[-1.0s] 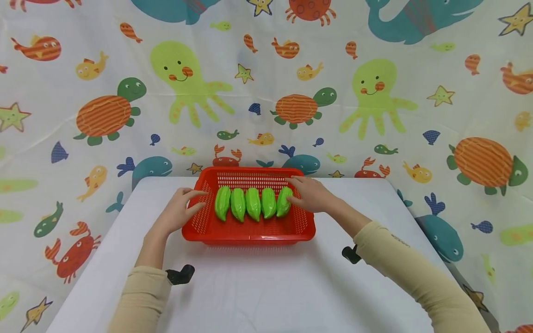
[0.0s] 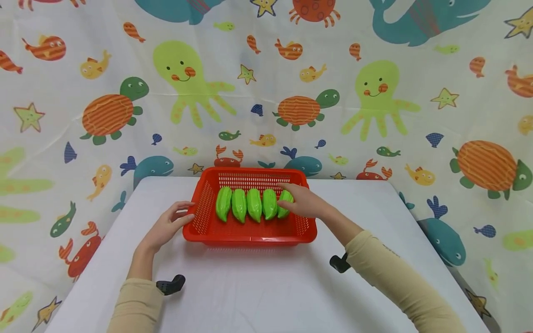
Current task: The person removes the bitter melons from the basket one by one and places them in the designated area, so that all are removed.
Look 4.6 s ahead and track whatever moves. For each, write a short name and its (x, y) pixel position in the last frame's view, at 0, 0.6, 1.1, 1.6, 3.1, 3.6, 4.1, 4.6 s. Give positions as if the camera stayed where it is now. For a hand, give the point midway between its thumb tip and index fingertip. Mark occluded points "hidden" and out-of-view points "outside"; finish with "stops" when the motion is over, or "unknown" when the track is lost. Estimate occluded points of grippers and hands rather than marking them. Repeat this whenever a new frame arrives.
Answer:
right hand: (272, 196) (266, 196) (260, 197) (256, 192) (218, 174) (216, 172) (214, 179) (214, 190)

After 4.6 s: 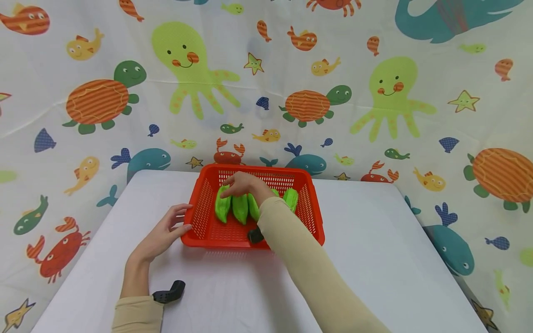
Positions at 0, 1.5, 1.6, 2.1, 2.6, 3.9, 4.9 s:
green bitter melon: (222, 203) (221, 203) (221, 204) (220, 199) (219, 196) (270, 170) (332, 200)
right hand: (215, 192) (209, 198) (208, 199) (208, 194) (210, 188) (268, 158) (328, 192)

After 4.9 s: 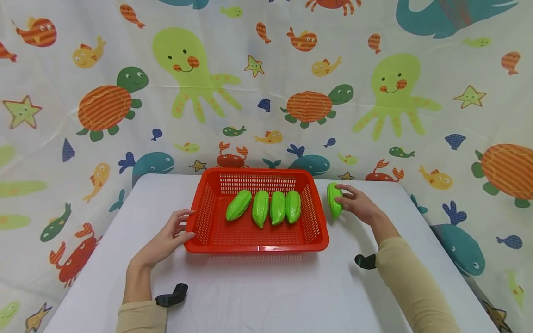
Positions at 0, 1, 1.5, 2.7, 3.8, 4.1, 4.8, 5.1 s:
green bitter melon: (335, 200) (334, 206) (335, 206) (326, 206) stops
right hand: (331, 192) (332, 198) (335, 197) (315, 168) (272, 156) (261, 155) (248, 155) (239, 166)

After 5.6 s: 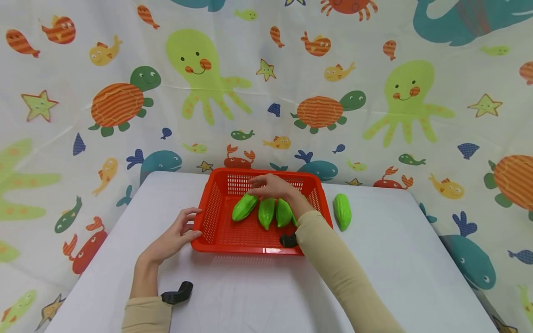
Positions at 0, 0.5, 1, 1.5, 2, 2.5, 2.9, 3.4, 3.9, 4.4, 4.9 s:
right hand: (243, 189) (241, 195) (243, 200) (239, 205) (237, 203) (235, 207) (235, 211) (235, 212) (236, 212) (235, 211) (239, 199)

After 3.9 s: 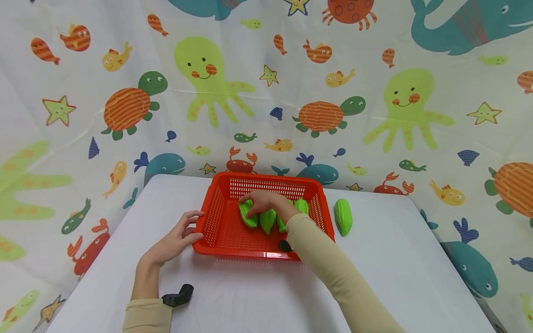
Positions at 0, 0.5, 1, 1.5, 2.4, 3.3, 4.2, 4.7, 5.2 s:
green bitter melon: (248, 213) (248, 211) (251, 202) (267, 185) (306, 182) (337, 197) (359, 206) (362, 217) (360, 218)
right hand: (237, 211) (236, 210) (241, 198) (261, 179) (305, 175) (337, 193) (361, 202) (363, 211) (360, 214)

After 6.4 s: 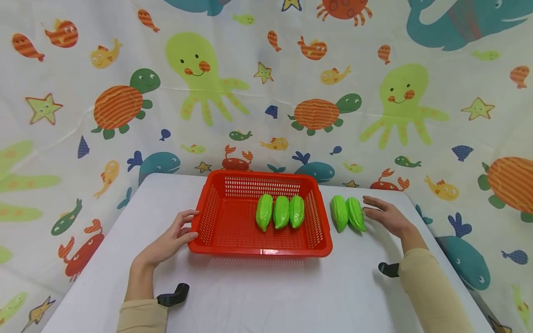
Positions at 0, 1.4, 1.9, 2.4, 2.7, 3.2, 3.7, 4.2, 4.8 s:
right hand: (360, 204) (319, 168) (303, 166) (287, 172) (280, 176) (272, 181) (262, 189) (259, 194) (254, 200)

